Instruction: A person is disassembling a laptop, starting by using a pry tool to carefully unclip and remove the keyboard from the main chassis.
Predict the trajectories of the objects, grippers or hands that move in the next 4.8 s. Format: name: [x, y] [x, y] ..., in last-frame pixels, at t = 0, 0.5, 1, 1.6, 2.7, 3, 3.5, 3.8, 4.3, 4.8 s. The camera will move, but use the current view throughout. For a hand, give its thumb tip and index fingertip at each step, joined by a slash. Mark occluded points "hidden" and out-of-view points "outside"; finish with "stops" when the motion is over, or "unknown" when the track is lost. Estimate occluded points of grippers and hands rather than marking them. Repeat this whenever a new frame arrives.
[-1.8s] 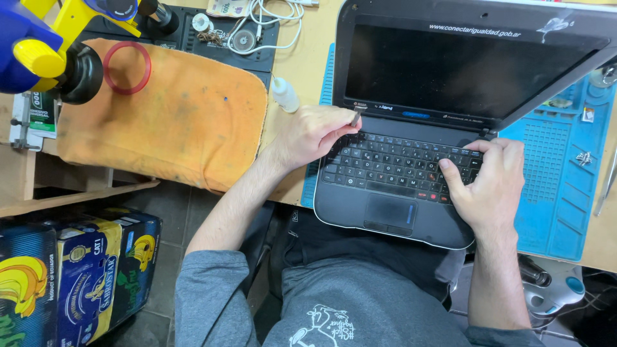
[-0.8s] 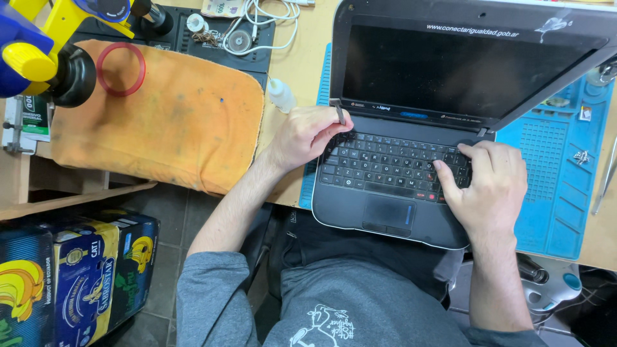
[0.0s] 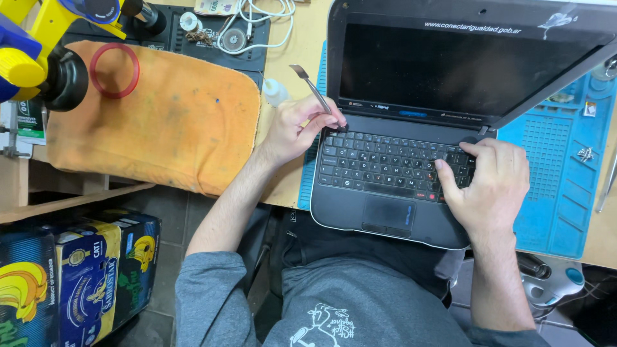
metal pry tool: [318, 95] [320, 103] [316, 87] [327, 107] [304, 110] [304, 112] [306, 113] [305, 116] [309, 123] [315, 147]
left hand: [334, 114]/[341, 121] [335, 120]/[342, 125] [332, 110]/[335, 112] [341, 125]/[341, 124] [341, 129]/[335, 130] [340, 130]/[334, 128] [339, 129]/[332, 129] [340, 131]/[336, 129] [344, 133]/[334, 130] [342, 139]/[340, 137]

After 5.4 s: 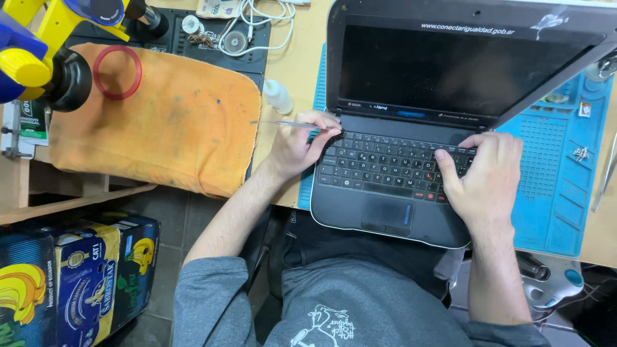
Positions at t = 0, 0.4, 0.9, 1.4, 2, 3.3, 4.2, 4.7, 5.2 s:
metal pry tool: [295, 124] [275, 122] [265, 106] [288, 111] [287, 125] [275, 154] [292, 174] [274, 151] [278, 150]
black laptop keyboard: [397, 168] [398, 167] [398, 178] [405, 181] [407, 182] [396, 204] [394, 210] [396, 202] [396, 202]
left hand: [336, 130]/[326, 127] [321, 125]/[309, 126] [311, 139]/[287, 141] [341, 150]/[315, 152] [338, 147]/[313, 151] [334, 198]/[296, 197] [334, 209]/[308, 212] [332, 191]/[315, 195] [329, 191]/[302, 190]
right hand: [440, 151]/[467, 146] [447, 145]/[465, 154] [461, 157]/[470, 163] [459, 163]/[472, 167] [460, 164]/[474, 167] [459, 205]/[474, 206] [455, 212]/[467, 213] [456, 200]/[474, 202] [454, 203]/[472, 203]

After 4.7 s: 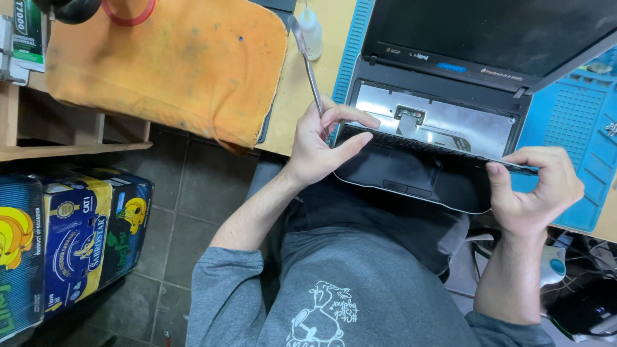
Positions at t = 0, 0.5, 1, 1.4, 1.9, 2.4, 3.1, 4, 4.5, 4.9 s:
metal pry tool: [312, 82] [315, 83] [317, 87] [316, 88] [288, 123] [314, 129] [324, 121] [306, 108] [322, 99] [324, 112]
black laptop keyboard: [434, 152] [433, 153] [432, 157] [433, 160] [430, 162] [432, 160] [446, 158] [432, 153] [427, 162] [426, 162]
left hand: [369, 133]/[351, 135] [364, 134]/[337, 129] [359, 141]/[355, 136] [355, 151]/[349, 140] [352, 154]/[309, 151] [359, 147]/[354, 140] [365, 136]/[329, 155] [354, 141]/[312, 139] [351, 142]/[324, 143] [345, 149]/[331, 141]
right hand: [492, 158]/[509, 163] [490, 161]/[506, 164] [487, 165]/[501, 169] [486, 170]/[498, 174] [481, 175]/[492, 178] [481, 173]/[492, 177] [368, 139]/[366, 127] [463, 169]/[467, 163] [456, 126]/[441, 129] [429, 140]/[412, 106]

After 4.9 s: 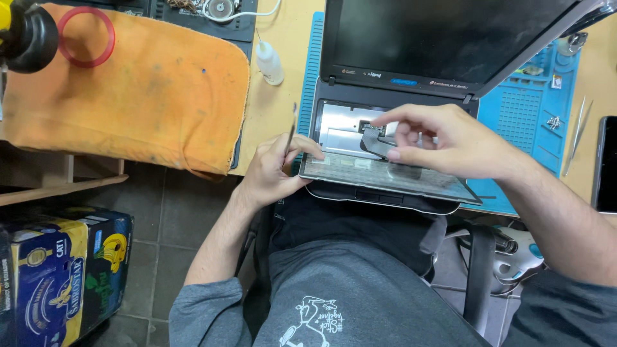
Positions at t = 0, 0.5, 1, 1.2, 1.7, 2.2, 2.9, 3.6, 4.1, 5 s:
metal pry tool: [290, 138] [337, 134] [447, 133] [407, 142] [396, 144] [400, 147] [387, 194] [374, 196] [376, 201] [377, 202]
black laptop keyboard: [390, 175] [385, 168] [394, 149] [391, 142] [393, 140] [395, 142] [395, 167] [386, 172] [384, 175] [388, 168]
left hand: [316, 170]/[300, 165] [323, 166]/[309, 144] [330, 139]/[332, 129] [331, 130]/[335, 116] [333, 128]/[335, 106] [333, 127]/[337, 111] [323, 160]/[330, 157] [321, 161]/[329, 161] stops
right hand: [389, 156]/[370, 126] [329, 139]/[320, 146] [426, 126]/[425, 130] [376, 131]/[371, 118] [338, 145]/[338, 114] [345, 142]/[338, 113] [351, 173]/[337, 162] [325, 171]/[329, 164] [334, 181]/[337, 174] [332, 170]/[340, 171]

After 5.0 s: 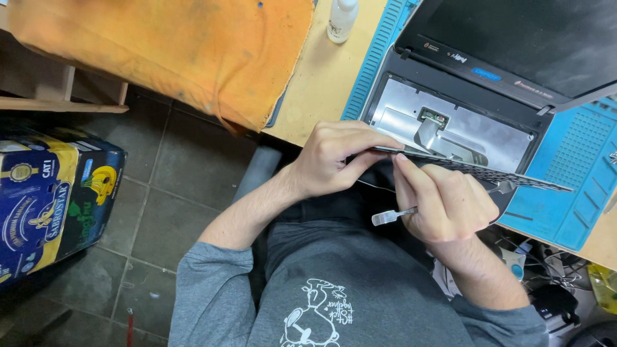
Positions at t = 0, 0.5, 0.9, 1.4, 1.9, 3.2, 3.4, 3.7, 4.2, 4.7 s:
metal pry tool: [443, 202] [444, 203] [442, 204] [448, 201] [453, 201] [466, 167] [476, 154] [475, 149] [471, 153] [473, 145]
black laptop keyboard: [469, 170] [471, 169] [472, 170] [474, 167] [479, 175] [479, 165] [482, 158] [481, 155] [481, 156] [482, 151]
left hand: [389, 149]/[401, 148] [388, 149]/[401, 149] [388, 150]/[402, 149] [392, 146]/[406, 143] [400, 156]/[407, 152] [413, 115]/[413, 119] [414, 102]/[421, 103] [412, 102]/[419, 99] [413, 104]/[417, 104] [415, 100]/[421, 93]
right hand: [400, 157]/[405, 159] [403, 155]/[406, 162] [402, 160]/[405, 165] [407, 156]/[409, 160] [411, 153]/[415, 152] [422, 122]/[429, 124] [431, 110]/[432, 113] [430, 108]/[433, 109] [430, 108]/[430, 111] [432, 104]/[436, 104]

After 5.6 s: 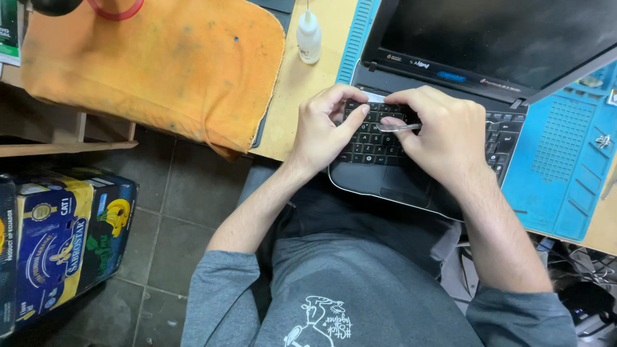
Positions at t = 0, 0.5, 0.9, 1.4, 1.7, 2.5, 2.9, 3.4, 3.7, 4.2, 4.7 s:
metal pry tool: [432, 125] [426, 114] [421, 113] [420, 116] [424, 117] [431, 125] [433, 125] [433, 125] [434, 125] [434, 125] [427, 123]
black laptop keyboard: [429, 143] [429, 131] [429, 128] [430, 126] stops
small black keycap: hidden hidden hidden hidden hidden [350, 92] [348, 86] [353, 93] [356, 98] [362, 106] [369, 115]
left hand: [363, 109]/[366, 100] [359, 106]/[367, 93] [361, 105]/[363, 101] [362, 102]/[356, 106] [360, 88]/[357, 92] [346, 96]/[350, 89] [333, 97]/[348, 93] [345, 121]/[356, 119] [349, 121]/[357, 122] [350, 127]/[361, 124] [355, 131]/[365, 133]

